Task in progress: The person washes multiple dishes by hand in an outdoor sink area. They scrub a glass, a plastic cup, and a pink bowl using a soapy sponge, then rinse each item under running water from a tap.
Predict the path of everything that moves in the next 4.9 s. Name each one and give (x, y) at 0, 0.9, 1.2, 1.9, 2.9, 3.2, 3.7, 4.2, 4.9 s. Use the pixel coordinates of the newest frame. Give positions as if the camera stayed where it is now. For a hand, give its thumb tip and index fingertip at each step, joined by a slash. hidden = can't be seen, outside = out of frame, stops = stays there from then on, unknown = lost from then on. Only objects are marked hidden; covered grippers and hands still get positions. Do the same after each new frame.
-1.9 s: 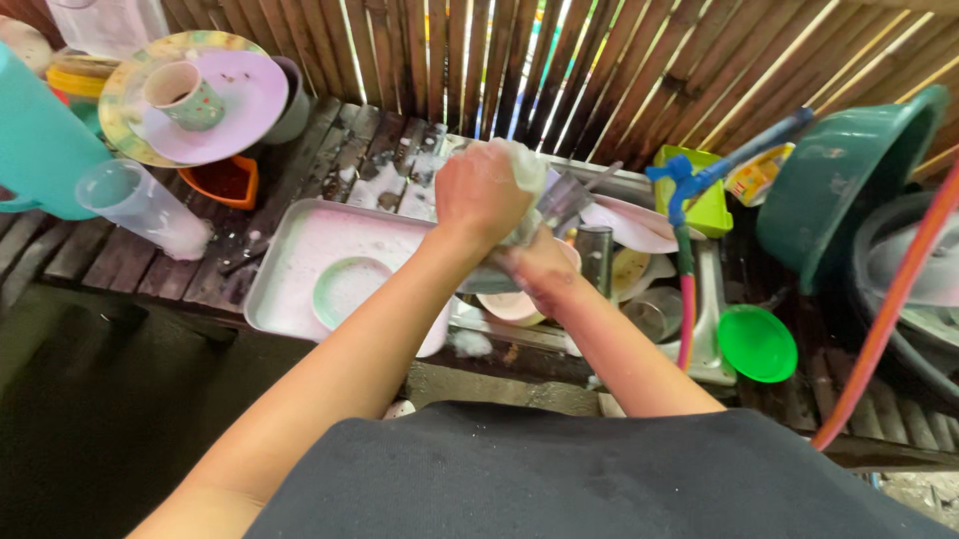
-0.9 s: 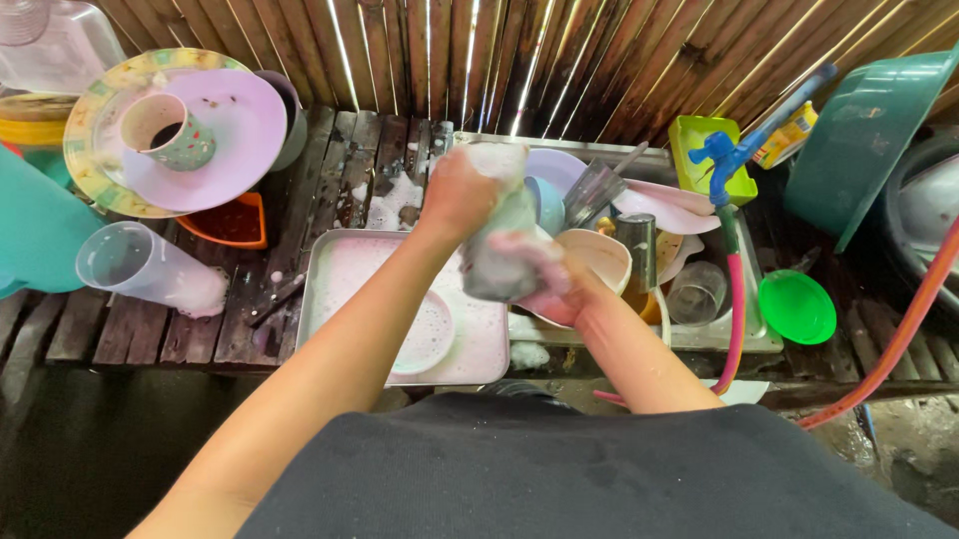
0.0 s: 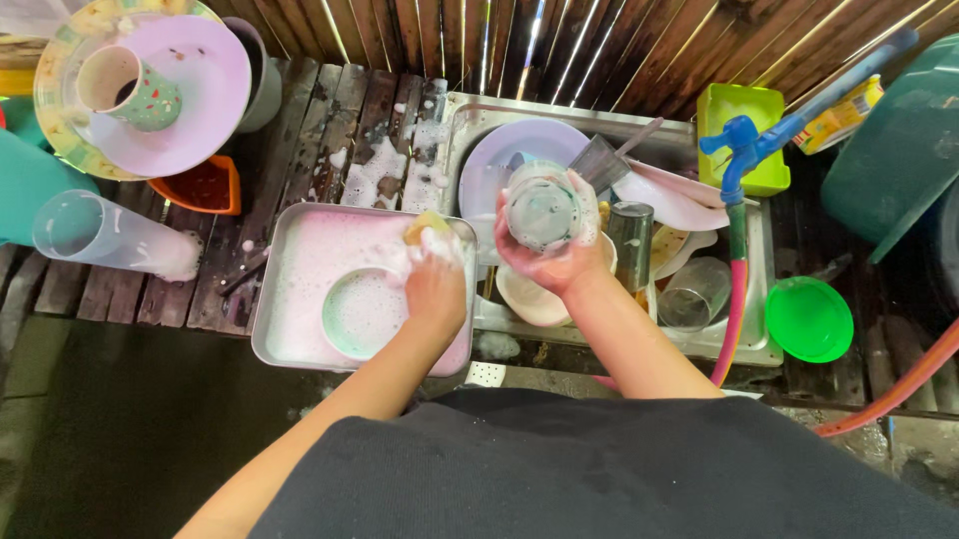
clear drinking glass with red print: (542, 210) (481, 224) (450, 219) (448, 216) (460, 213) (405, 227) (422, 203) (472, 238) (469, 250)
yellow and green sponge: (430, 232) (461, 199) (417, 191) (399, 211) (440, 146) (411, 137) (389, 129) (452, 160) (474, 153)
left hand: (451, 268)/(451, 243) (482, 222)/(471, 187) (427, 189)/(440, 163) (417, 209)/(423, 172) (448, 148)/(468, 136) (430, 116)/(426, 150) (393, 122)/(419, 113) (475, 193)/(479, 191) (509, 148)/(508, 179)
right hand: (574, 173)/(519, 181) (478, 147)/(450, 151) (450, 155)/(418, 153) (456, 166)/(401, 151) (484, 157)/(440, 159) (412, 208)/(385, 196) (451, 145)/(402, 153) (489, 175)/(438, 163) (507, 204)/(444, 191)

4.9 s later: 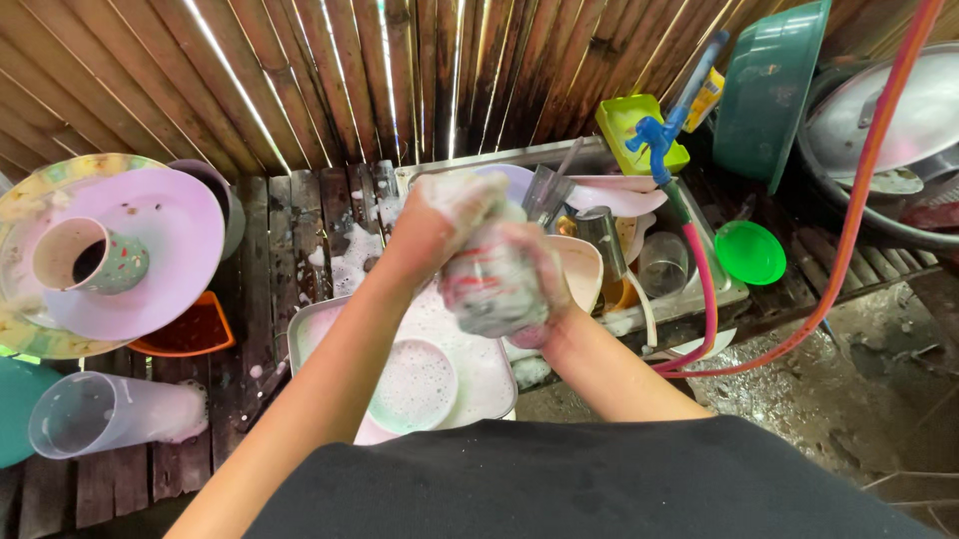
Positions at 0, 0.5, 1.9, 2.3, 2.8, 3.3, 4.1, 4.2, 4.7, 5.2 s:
clear drinking glass with red print: (491, 275) (486, 258) (498, 261) (472, 266) (462, 258) (466, 260) (453, 214) (449, 226) (444, 229) (455, 235)
yellow and green sponge: (465, 198) (458, 177) (327, 323) (332, 317) (397, 359) (441, 269) (449, 243) (440, 250) (429, 242) (451, 242)
left hand: (495, 184)/(496, 209) (465, 151)/(470, 180) (314, 375)/(316, 375) (342, 318)/(340, 313) (399, 369)/(393, 347) (463, 289)/(455, 281) (490, 267)/(481, 252) (487, 270)/(478, 252) (472, 243)/(460, 230) (440, 262)/(458, 241)
right hand: (513, 226)/(448, 237) (467, 241)/(455, 231) (543, 240)/(510, 242) (508, 225)/(469, 239) (494, 225)/(452, 248) (471, 217)/(433, 235) (480, 171)/(440, 184) (459, 184)/(433, 202) (472, 181)/(437, 189) (487, 207)/(449, 174)

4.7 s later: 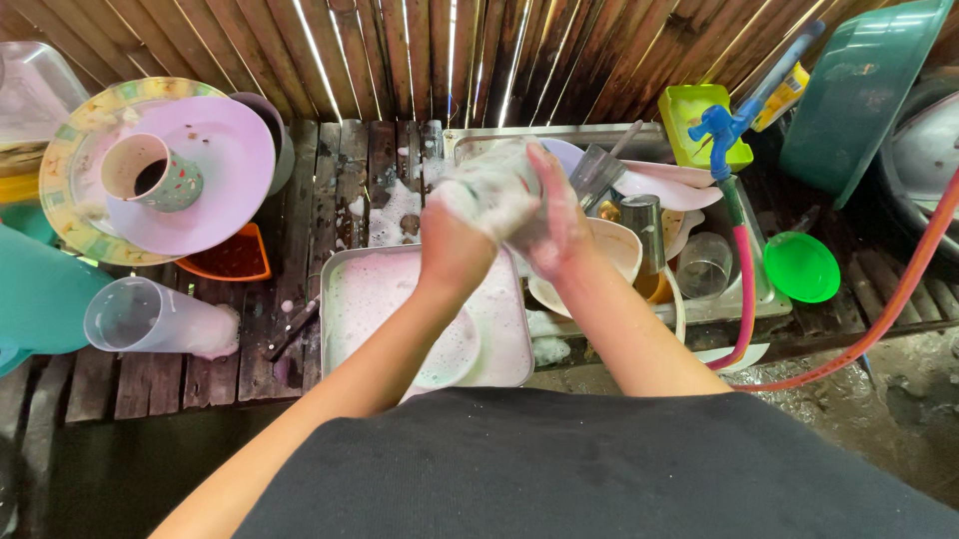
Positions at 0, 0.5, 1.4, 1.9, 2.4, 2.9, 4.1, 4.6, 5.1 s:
clear drinking glass with red print: (499, 192) (511, 198) (540, 187) (518, 211) (551, 196) (535, 215) (566, 272) (572, 277) (552, 246)
yellow and green sponge: (482, 202) (506, 205) (537, 190) (509, 210) (545, 195) (530, 228) (491, 261) (479, 271) (517, 245)
left hand: (526, 210)/(515, 195) (492, 224)/(512, 205) (538, 214)/(536, 200) (537, 245)/(535, 207) (562, 213)/(562, 180) (560, 260)/(561, 215) (477, 298)/(480, 289) (488, 306)/(496, 287) (521, 237)/(521, 240)
right hand: (536, 145)/(497, 150) (550, 174)/(514, 135) (584, 156)/(540, 114) (548, 160)/(533, 166) (611, 147)/(558, 115) (556, 164)/(540, 168) (605, 238)/(549, 249) (614, 244)/(556, 256) (591, 220)/(536, 226)

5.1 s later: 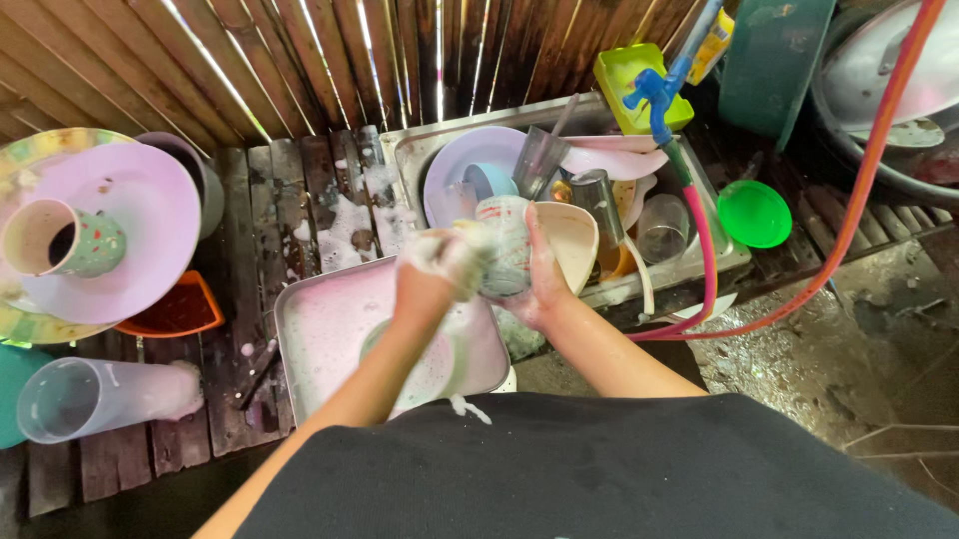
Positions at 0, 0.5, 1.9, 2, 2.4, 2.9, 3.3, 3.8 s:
clear drinking glass with red print: (503, 246) (465, 274) (429, 273) (413, 282) (415, 274) (399, 302) (371, 246) (380, 224)
yellow and green sponge: (465, 252) (462, 204) (387, 201) (402, 209) (375, 207) (390, 232) (281, 179) (314, 283)
left hand: (467, 243)/(469, 246) (495, 199)/(457, 204) (408, 202)/(420, 182) (414, 220)/(388, 226) (393, 204)/(411, 198) (407, 229)/(389, 235) (293, 171)/(322, 167) (323, 235)/(351, 224)
right hand: (537, 214)/(485, 226) (455, 263)/(447, 240) (401, 251)/(389, 248) (373, 295)/(385, 240) (377, 262)/(375, 244) (358, 307)/(374, 266) (333, 222)/(320, 212) (310, 230)/(383, 193)

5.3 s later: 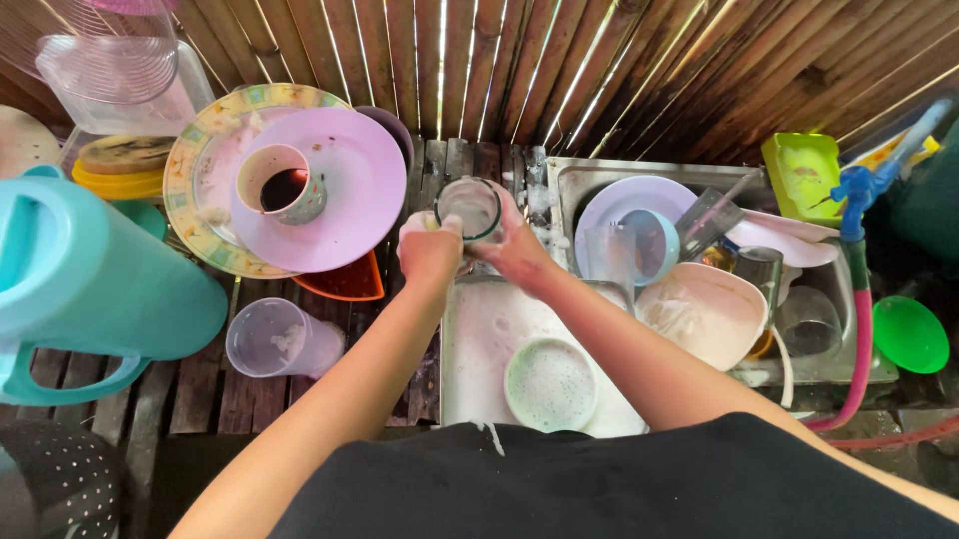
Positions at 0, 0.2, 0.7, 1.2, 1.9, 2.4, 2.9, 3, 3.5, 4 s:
clear drinking glass with red print: (470, 211) (459, 195) (440, 204) stops
yellow and green sponge: (429, 223) (424, 212) (449, 238) (575, 290) (596, 347) (587, 340) (504, 335) (495, 329) (560, 374) (528, 351)
small translucent plastic cup: (608, 255) (608, 255) (608, 255) (597, 247) (618, 241) (609, 230) (591, 278) (582, 294) (578, 359) (545, 315)
small pale green soap bowl: (550, 385) (550, 385) (550, 385) (550, 385) (550, 385) (550, 385) (550, 385) (550, 385) (550, 385) (518, 356)
left hand: (455, 221)/(439, 217) (448, 199)/(443, 209) (456, 219)/(444, 231) (586, 310)/(577, 267) (604, 381)/(603, 373) (565, 310)/(572, 312) (516, 345)/(506, 331) (511, 339)/(498, 331) (569, 385)/(555, 385) (537, 368)/(526, 351)
right hand: (459, 248)/(479, 183) (455, 223)/(469, 161) (481, 225)/(486, 200) (595, 261)/(630, 214) (637, 276)/(687, 247) (712, 210)/(663, 220) (665, 264)/(607, 283) (652, 285)/(601, 308) (631, 336)/(588, 375) (607, 295)/(560, 322)

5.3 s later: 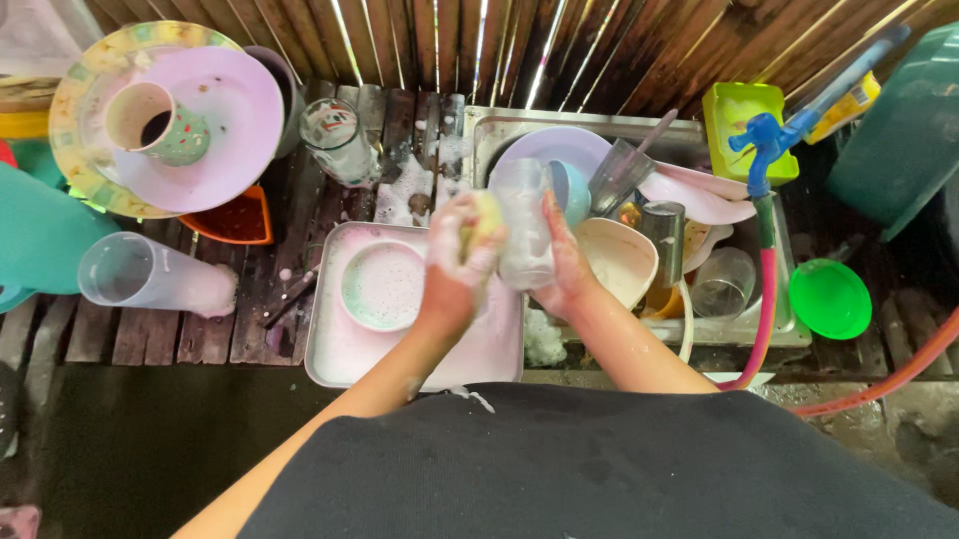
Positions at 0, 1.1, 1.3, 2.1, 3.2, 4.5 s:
yellow and green sponge: (479, 225) (467, 161) (504, 174) (489, 186) (470, 195) (456, 180)
small translucent plastic cup: (523, 222) (490, 241) (509, 296) hidden (470, 289) (521, 252)
left hand: (500, 232)/(485, 216) (480, 155)/(477, 151) (524, 196)/(508, 196) (505, 203)/(491, 203) (493, 191)/(479, 188) (445, 152)/(468, 149)
right hand: (551, 207)/(513, 204) (470, 249)/(497, 191) (471, 247)/(479, 220) (469, 268)/(490, 253) (441, 267)/(442, 245) (550, 208)/(470, 219)

